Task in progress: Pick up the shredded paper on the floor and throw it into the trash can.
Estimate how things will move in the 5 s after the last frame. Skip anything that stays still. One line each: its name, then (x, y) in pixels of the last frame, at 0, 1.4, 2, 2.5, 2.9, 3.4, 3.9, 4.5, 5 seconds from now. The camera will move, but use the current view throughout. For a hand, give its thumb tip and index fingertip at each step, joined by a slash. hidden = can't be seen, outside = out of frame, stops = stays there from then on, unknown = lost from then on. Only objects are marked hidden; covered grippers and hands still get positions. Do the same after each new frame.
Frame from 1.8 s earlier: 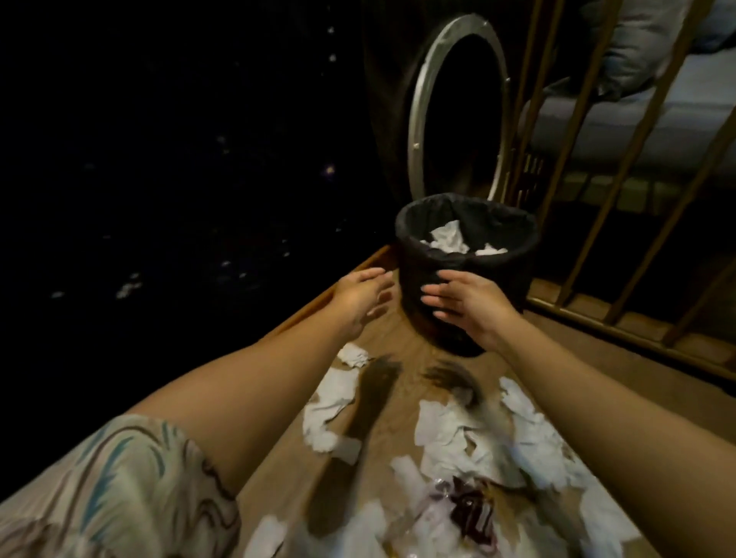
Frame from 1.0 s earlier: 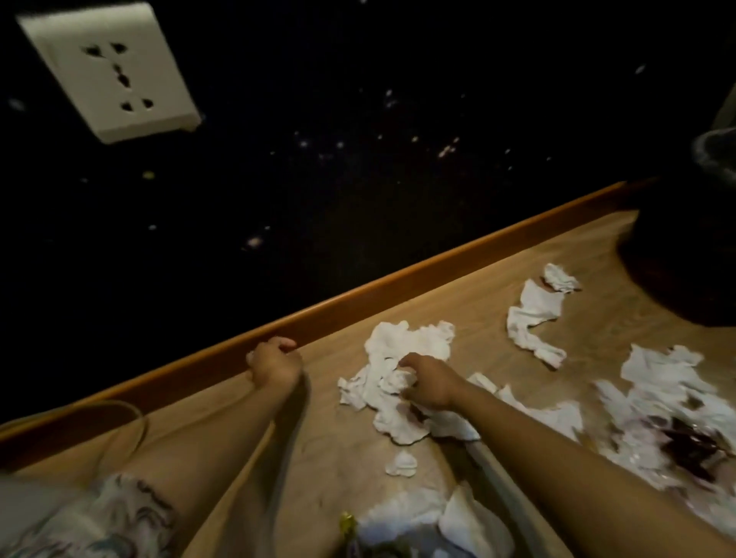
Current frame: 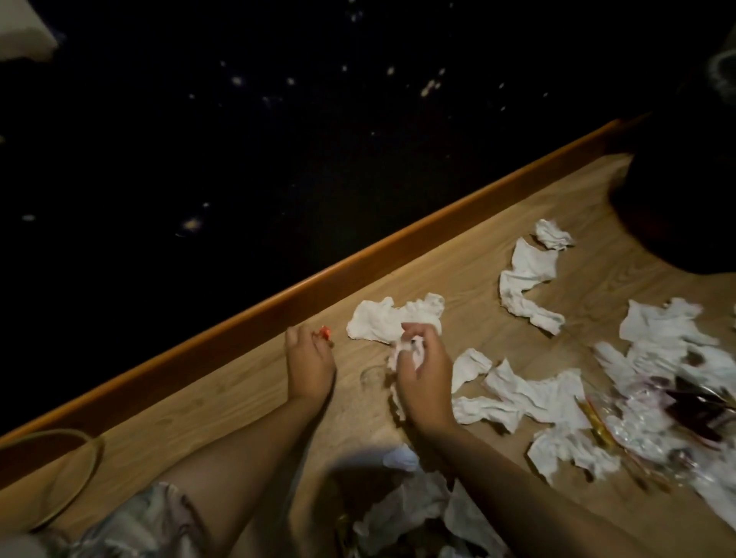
small red wrapper: (324, 334) (372, 369) (392, 418) (408, 401) (519, 322) (685, 202) outside hidden hidden
crumpled white tissue bunch: (406, 362) (436, 400) (450, 392) (468, 387) (638, 249) outside outside outside hidden
flat white tissue piece: (393, 318) (378, 371) (396, 403) (412, 388) (526, 254) outside outside outside hidden
small white tissue scrap: (401, 458) (401, 458) (401, 458) (472, 358) (539, 264) hidden hidden hidden hidden
left hand: (314, 333)/(321, 333) (395, 366)/(387, 370) (418, 410)/(415, 386) (425, 392)/(438, 376) (551, 233)/(543, 223) outside outside (673, 156)/(673, 148) (581, 313)/(587, 312)
right hand: (403, 345)/(397, 333) (436, 416)/(430, 405) (466, 334)/(472, 355) (451, 346)/(461, 351) (627, 226)/(630, 225) outside outside outside (672, 276)/(659, 311)

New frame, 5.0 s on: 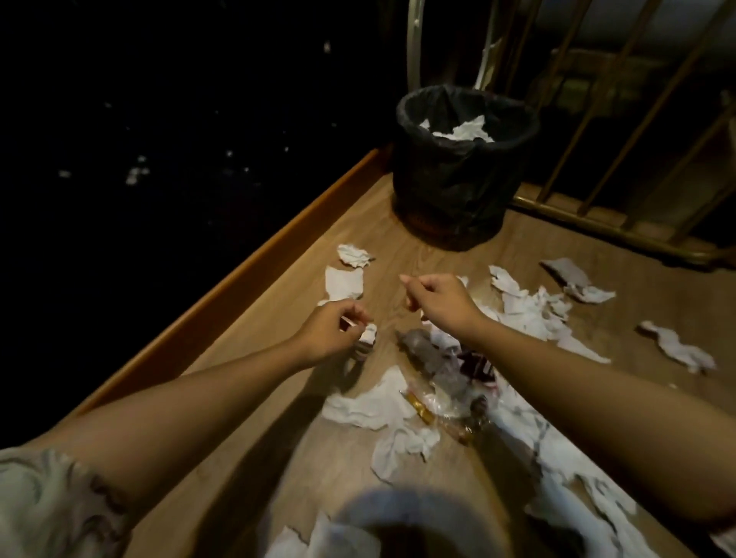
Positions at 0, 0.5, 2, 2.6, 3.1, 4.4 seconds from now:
crumpled white tissue: hidden outside outside outside outside (517, 107)
torn white tissue bunch: hidden outside outside outside outside (424, 113)
left hand: (363, 325)/(369, 321) (548, 422)/(565, 425) (585, 548)/(558, 516) outside outside (412, 157)/(394, 148)
right hand: (403, 275)/(406, 305) (606, 390)/(612, 394) (629, 556)/outside outside outside (518, 129)/(508, 118)

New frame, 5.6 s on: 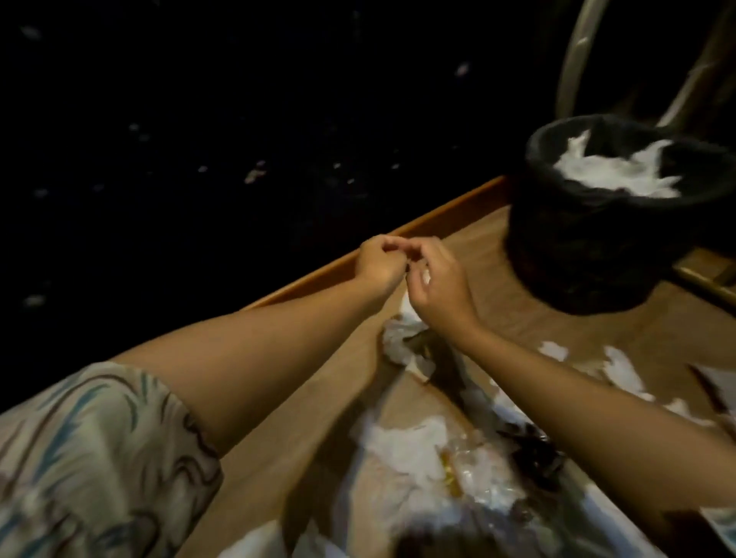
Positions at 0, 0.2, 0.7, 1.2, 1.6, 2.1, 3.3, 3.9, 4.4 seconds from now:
yellow candy wrapper: outside outside outside (240, 499) hidden hidden (447, 309) hidden hidden
white tissue pieces: (282, 543) (282, 543) (282, 543) (274, 504) (317, 528) (334, 488) (532, 320) (579, 313) (494, 374)
torn white tissue: (408, 449) (408, 449) (408, 449) (408, 449) (408, 449) (408, 449) (460, 313) (483, 275) (489, 254)
curved white tissue strip: (405, 336) (405, 336) (405, 336) (405, 336) (405, 336) (405, 336) (405, 336) (405, 336) (430, 323)
ragged white tissue: (526, 376) (526, 376) (526, 376) (526, 376) (526, 376) (526, 376) (526, 376) (526, 376) (496, 374)
left hand: (403, 256)/(414, 248) (309, 351)/(313, 334) outside (217, 540)/(240, 512) (280, 520)/(279, 512) (313, 469)/(321, 418) (497, 307)/(468, 320) (464, 294)/(481, 264) (421, 336)/(434, 314)
right hand: (416, 266)/(404, 248) (325, 352)/(309, 329) outside (258, 514)/(250, 497) outside/(312, 521) (332, 500)/(337, 488) (524, 303)/(543, 317) (573, 303)/(560, 297) (492, 373)/(503, 354)

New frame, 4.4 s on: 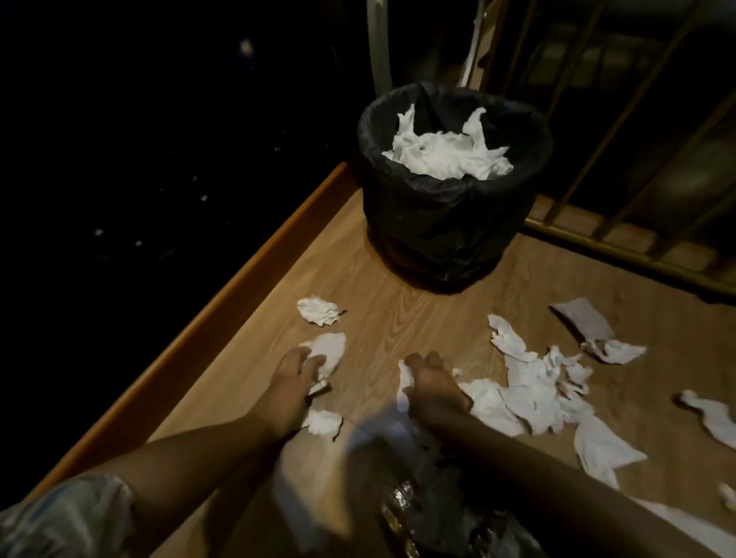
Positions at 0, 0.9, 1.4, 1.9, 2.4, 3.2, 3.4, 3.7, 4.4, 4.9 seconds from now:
yellow candy wrapper: hidden (347, 239) (394, 195) (441, 151) stops
white tissue pieces: (406, 383) (477, 259) (517, 79) (482, 139) (482, 139) hidden hidden hidden hidden hidden
torn white tissue: (358, 286) (358, 240) (425, 102) hidden hidden hidden hidden hidden hidden hidden
curved white tissue strip: (323, 370) (349, 234) (423, 87) hidden hidden hidden hidden hidden hidden hidden
small white tissue wad: (319, 311) (319, 311) (319, 311) (319, 311) (319, 311) (339, 338) (355, 383) (380, 382) (445, 381) (465, 173)
ragged white tissue: (408, 385) (450, 268) (473, 144) (486, 143) (486, 143) (486, 143) (486, 143) (486, 143) (486, 143) hidden
clear and brown plastic wrappers: (443, 518) (443, 518) (443, 518) (443, 518) (443, 518) (443, 518) (438, 492) (445, 463) (504, 419) (548, 189)
left hand: (319, 384)/(324, 351) (384, 215)/(379, 236) (427, 121)/(422, 103) (351, 212)/(354, 197) (336, 431)/(340, 411) (346, 361)/(348, 345) (374, 395)/(364, 384) (457, 413)/(460, 402) (465, 397)/(458, 378) (482, 179)/(485, 133)
right hand: (404, 390)/(407, 361) (519, 212)/(477, 214) (510, 84)/(546, 39) (456, 188)/(442, 150) (388, 380)/(374, 362) (384, 521)/(438, 457) (399, 495)/(437, 456) (426, 470)/(434, 475) (513, 402)/(497, 405) (552, 139)/(537, 174)

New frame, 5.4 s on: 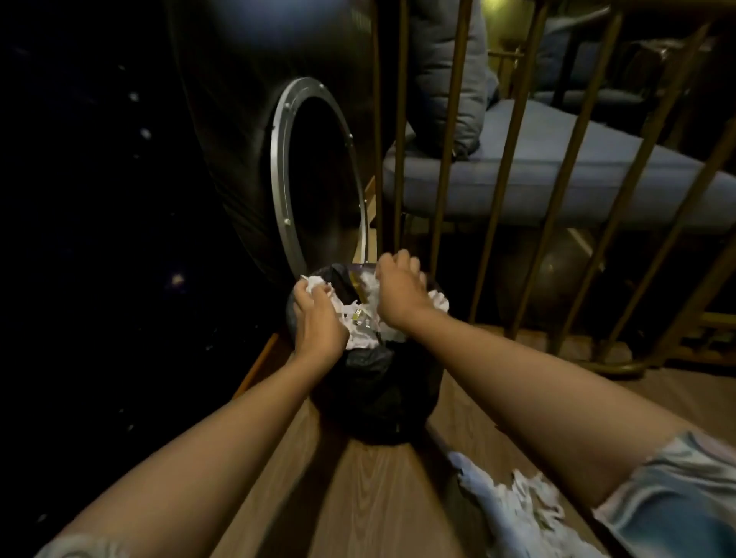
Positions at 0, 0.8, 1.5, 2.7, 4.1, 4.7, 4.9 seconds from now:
clear and brown plastic wrappers: (368, 285) (386, 297) (400, 306) (400, 306) (400, 306) hidden hidden
large bunch of white tissues: outside outside outside outside (395, 318) (371, 310) (371, 310)
left hand: (334, 319)/(326, 292) (458, 304)/(471, 289) outside outside (370, 309)/(360, 281) (372, 312)/(373, 287) (443, 349)/(455, 332)
right hand: (386, 290)/(382, 262) (550, 341)/(509, 329) outside outside (442, 305)/(450, 305) (433, 299)/(425, 288) (509, 347)/(498, 341)

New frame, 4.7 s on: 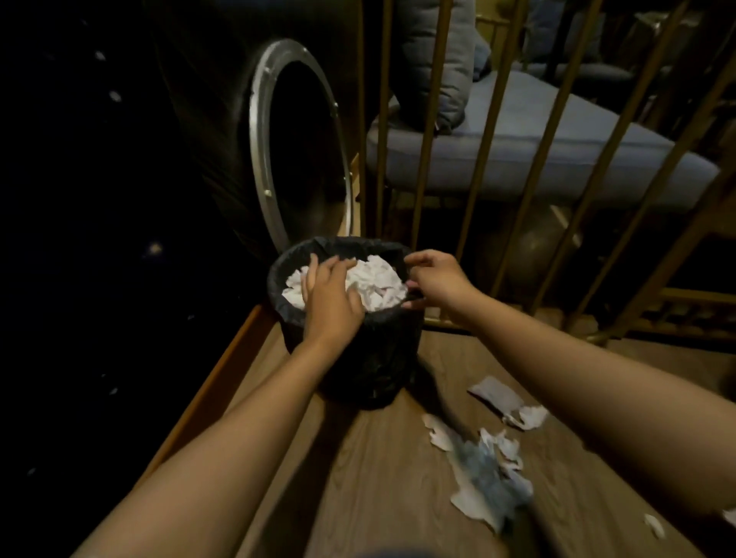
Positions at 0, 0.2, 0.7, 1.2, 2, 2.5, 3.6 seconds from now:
jagged white tissue: (483, 472) (483, 472) (486, 473) (548, 505) (659, 537) (611, 452) (371, 270)
grey and white paper scrap: (508, 403) (508, 403) (508, 403) (508, 403) (508, 403) (517, 431) (333, 261)
twisted white tissue: (629, 459) (629, 459) (629, 459) (629, 459) (629, 459) (588, 445) (369, 258)
tiny white paper ball: (654, 526) (654, 526) (654, 526) (654, 526) (671, 545) hidden hidden
left hand: (351, 284)/(353, 259) (417, 319)/(429, 303) (482, 452)/(486, 437) (445, 461)/(457, 457) (546, 426)/(531, 431) (522, 435)/(522, 436) (347, 260)/(329, 238)
right hand: (410, 272)/(403, 261) (480, 318)/(471, 313) (465, 506)/(496, 441) (558, 515)/(559, 525) (638, 522)/(658, 531) (607, 437)/(609, 426) (382, 266)/(371, 248)

